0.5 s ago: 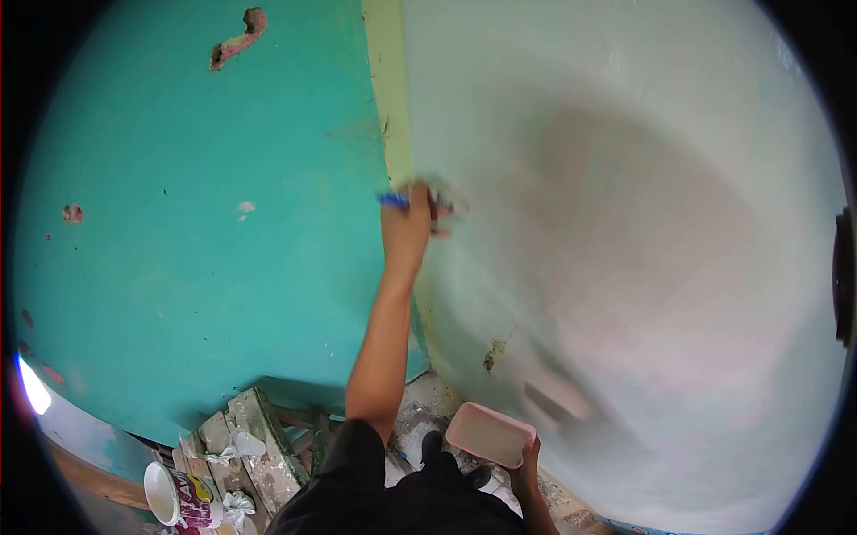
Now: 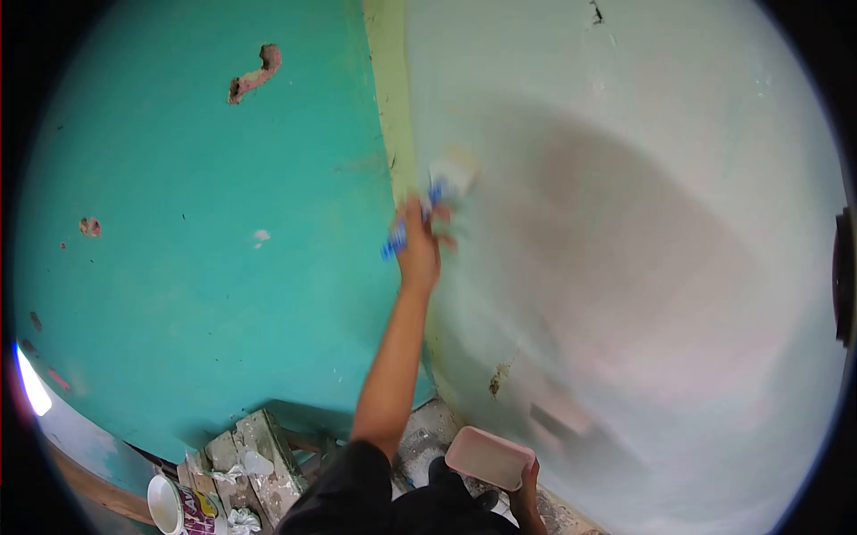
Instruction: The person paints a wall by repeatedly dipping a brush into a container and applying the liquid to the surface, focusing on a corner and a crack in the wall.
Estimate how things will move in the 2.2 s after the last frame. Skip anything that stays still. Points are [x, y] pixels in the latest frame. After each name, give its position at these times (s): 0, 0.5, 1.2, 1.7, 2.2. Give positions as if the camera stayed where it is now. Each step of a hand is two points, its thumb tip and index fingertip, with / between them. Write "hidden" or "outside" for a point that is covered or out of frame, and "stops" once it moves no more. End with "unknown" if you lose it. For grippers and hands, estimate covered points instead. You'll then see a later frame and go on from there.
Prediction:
paintbrush with blue handle: [431, 201] [431, 262] [456, 85] [446, 373] [446, 310]
left hand: [412, 201]/[427, 199] [431, 247]/[440, 263] [429, 78]/[444, 81] [442, 363]/[449, 370] [433, 314]/[447, 314]

